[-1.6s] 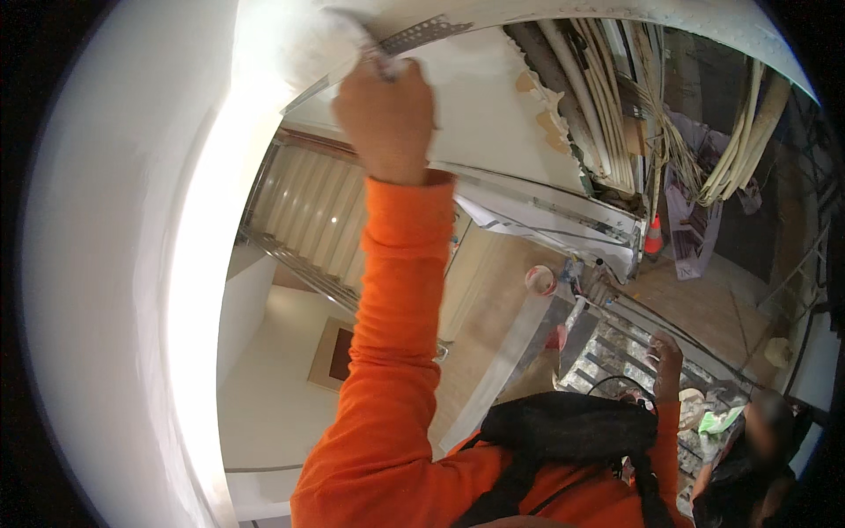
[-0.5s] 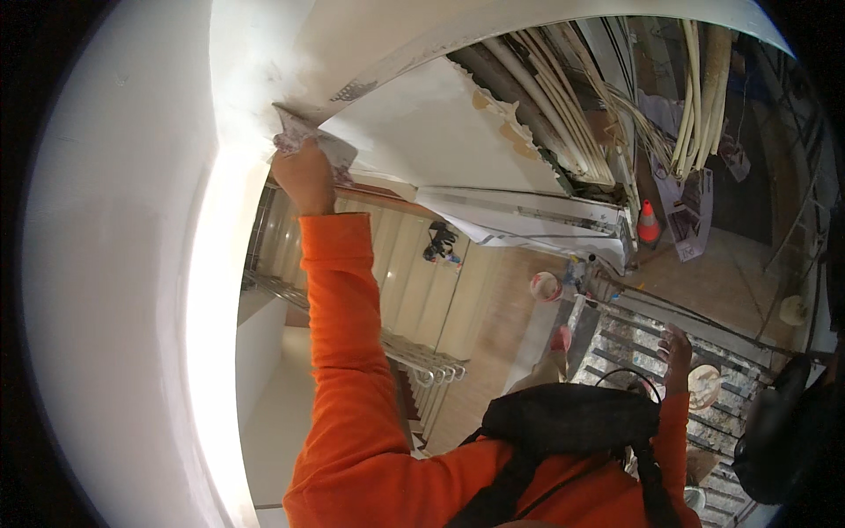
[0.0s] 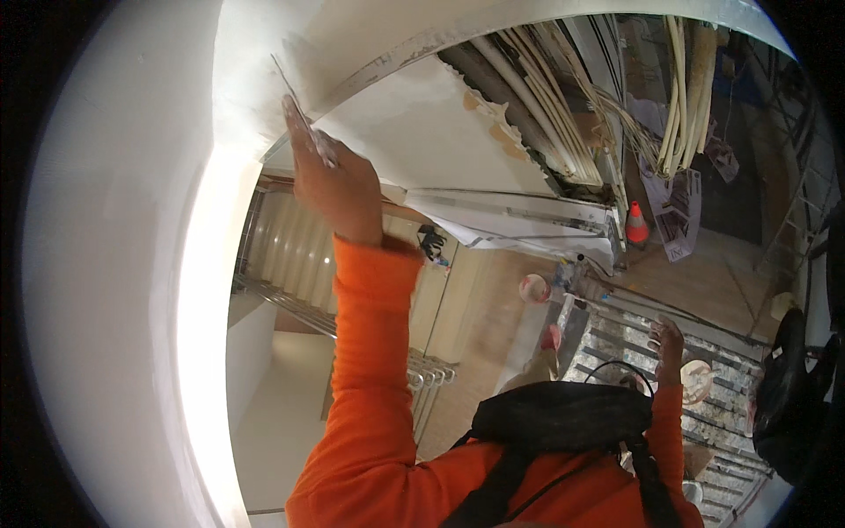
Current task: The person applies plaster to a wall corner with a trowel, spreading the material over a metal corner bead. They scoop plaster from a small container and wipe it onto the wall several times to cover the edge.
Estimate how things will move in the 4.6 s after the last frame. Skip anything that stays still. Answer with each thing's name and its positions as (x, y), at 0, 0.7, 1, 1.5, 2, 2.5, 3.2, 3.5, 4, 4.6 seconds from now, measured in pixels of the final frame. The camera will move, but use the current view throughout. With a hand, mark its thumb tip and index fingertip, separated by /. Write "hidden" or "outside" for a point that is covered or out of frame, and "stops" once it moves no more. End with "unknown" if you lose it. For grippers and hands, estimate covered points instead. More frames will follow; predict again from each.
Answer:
wide plastering trowel: (298, 106) (329, 77) (708, 107) (538, 89) (379, 46) (695, 229) (571, 166) (492, 140) (384, 120) hidden
left hand: (344, 134)/(312, 100) (349, 98)/(328, 86) (626, 146)/(624, 68) (504, 164)/(509, 98) (428, 97)/(377, 56) (678, 200)/(687, 197) (300, 97)/(299, 74) (257, 47)/(258, 9) (269, 55)/(247, 9) (290, 40)/outside
right hand: (663, 327)/(660, 317) (670, 336)/(669, 326) (678, 340)/(676, 331) (680, 365)/(680, 356) (671, 352)/(669, 342) (652, 332)/(665, 307) (641, 100)/(670, 83) (519, 45)/(551, 16) (374, 135)/(389, 105) (538, 39)/(573, 14)

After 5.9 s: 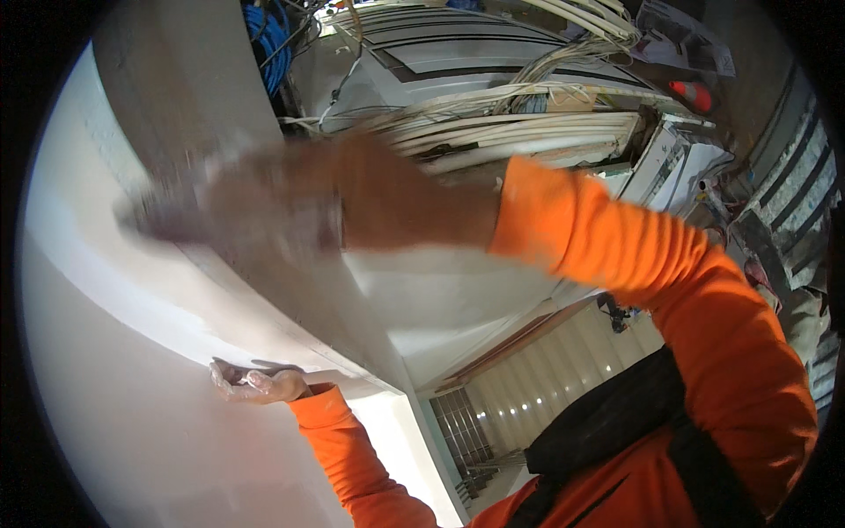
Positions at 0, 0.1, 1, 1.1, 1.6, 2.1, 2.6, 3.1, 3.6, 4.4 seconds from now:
wide plastering trowel: (198, 211) (280, 293) hidden hidden hidden (208, 26) outside hidden (783, 111) hidden
left hand: (247, 374)/(213, 366) (247, 372)/(211, 362) (252, 373)/(221, 363) (248, 362)/(217, 350) (253, 367)/(220, 358) (252, 358)/(221, 350) (254, 349)/(225, 349) (270, 316)/(248, 311) unknown
right hand: (281, 226)/(222, 192) (328, 305)/(268, 282) outside unknown

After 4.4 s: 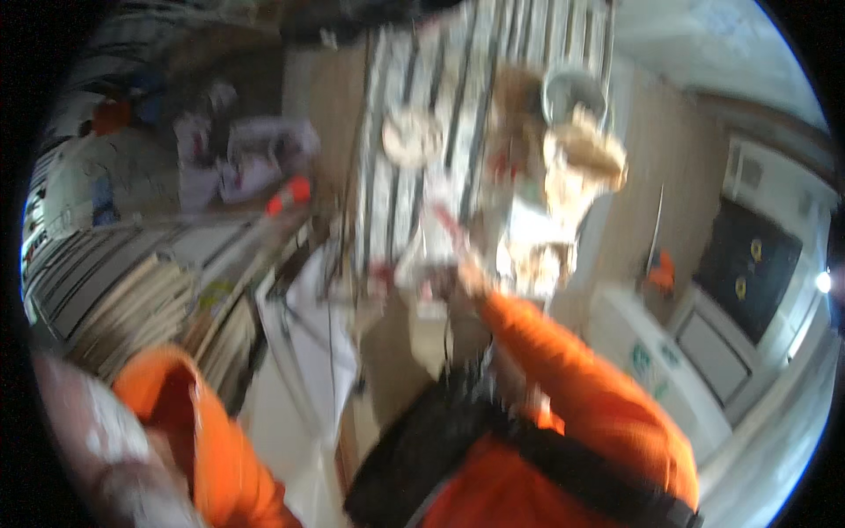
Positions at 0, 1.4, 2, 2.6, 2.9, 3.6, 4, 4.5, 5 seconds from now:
wide plastering trowel: (433, 244) (460, 149) (460, 149) (460, 149) (460, 149) (460, 149) (460, 149) (460, 149) (480, 149)
small plaster-stained scraper: (446, 189) (449, 179) (439, 177) (406, 153) (407, 151) (380, 151) (374, 142) (400, 142) (360, 152)
left hand: (404, 381)/(451, 324) (445, 185)/(450, 185) (429, 184)/(427, 191) (401, 160)/(395, 157) (401, 163)/(394, 159) (374, 160)/(370, 157) (364, 149)/(364, 148) (382, 144)/(387, 142) (347, 162)/(354, 154)
right hand: (443, 272)/(433, 269) (398, 100)/(385, 85) (429, 113)/(429, 110) (430, 144)/(438, 140) (420, 140)/(423, 139) (434, 124)/(430, 123) (434, 122)/(429, 120) (436, 151)/(425, 139) (460, 151)/(462, 136)

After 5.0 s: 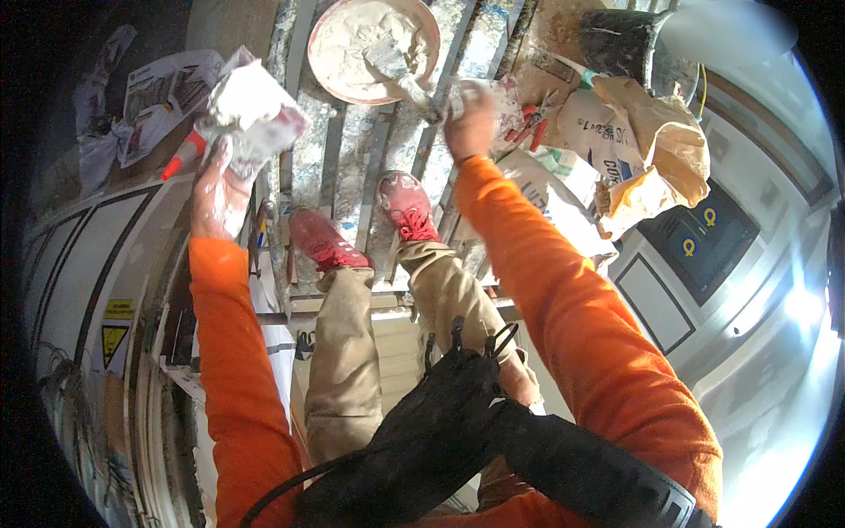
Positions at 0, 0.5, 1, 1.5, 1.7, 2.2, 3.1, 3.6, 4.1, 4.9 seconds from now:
wide plastering trowel: (494, 108) (523, 121) hidden hidden hidden hidden hidden hidden hidden hidden
small plaster-stained scraper: (253, 116) (255, 169) hidden hidden hidden hidden hidden hidden hidden hidden
left hand: (222, 148)/(239, 123) (201, 214)/(217, 186) unknown
right hand: (455, 107)/(465, 81) (530, 113)/(527, 102) unknown

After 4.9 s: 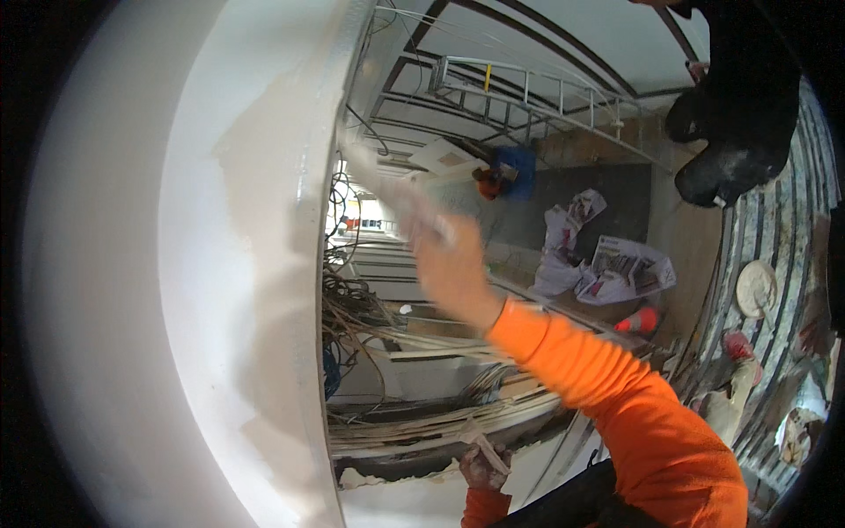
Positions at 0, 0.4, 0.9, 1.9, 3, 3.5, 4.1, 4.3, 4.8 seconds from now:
wide plastering trowel: (376, 178) (340, 137) (307, 224) (339, 301) (345, 300) (324, 290) (375, 133) (325, 244) (333, 147)
small plaster-stained scraper: (482, 446) (493, 432) (497, 439) (474, 472) (474, 474) (474, 476) (477, 467) stops
left hand: (474, 450)/(480, 442) (481, 438)/(491, 427) (486, 445)/(498, 433) (471, 472)/(478, 468) (469, 476)/(477, 470) (473, 476)/(477, 472) (474, 470)/(482, 460) stops
right hand: (401, 219)/(383, 179) (365, 149)/(346, 137) (302, 271)/(295, 235) (368, 314)/(351, 286) (368, 317)/(357, 284) (344, 331)/(337, 290) (369, 201)/(375, 151) (353, 279)/(340, 234) (345, 202)/(343, 153)

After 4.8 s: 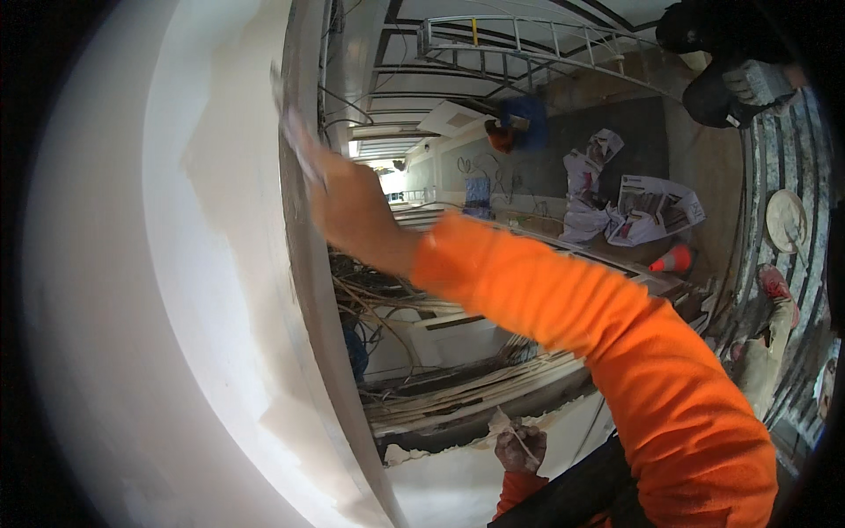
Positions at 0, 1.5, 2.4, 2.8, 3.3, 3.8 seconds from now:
wide plastering trowel: (294, 125) (324, 53) (333, 5) (346, 46) (347, 47) (351, 83)
small plaster-stained scraper: (508, 430) (523, 416) (533, 404) (530, 416) stops
left hand: (509, 433)/(515, 427) (514, 419)/(527, 410) (529, 407)/(541, 397) (522, 416)/(533, 412) stops
right hand: (318, 176)/(307, 128) (337, 35)/(326, 28) (343, 39)/(342, 26) (365, 66)/(357, 55) (354, 93)/(344, 63) (374, 118)/(367, 108)

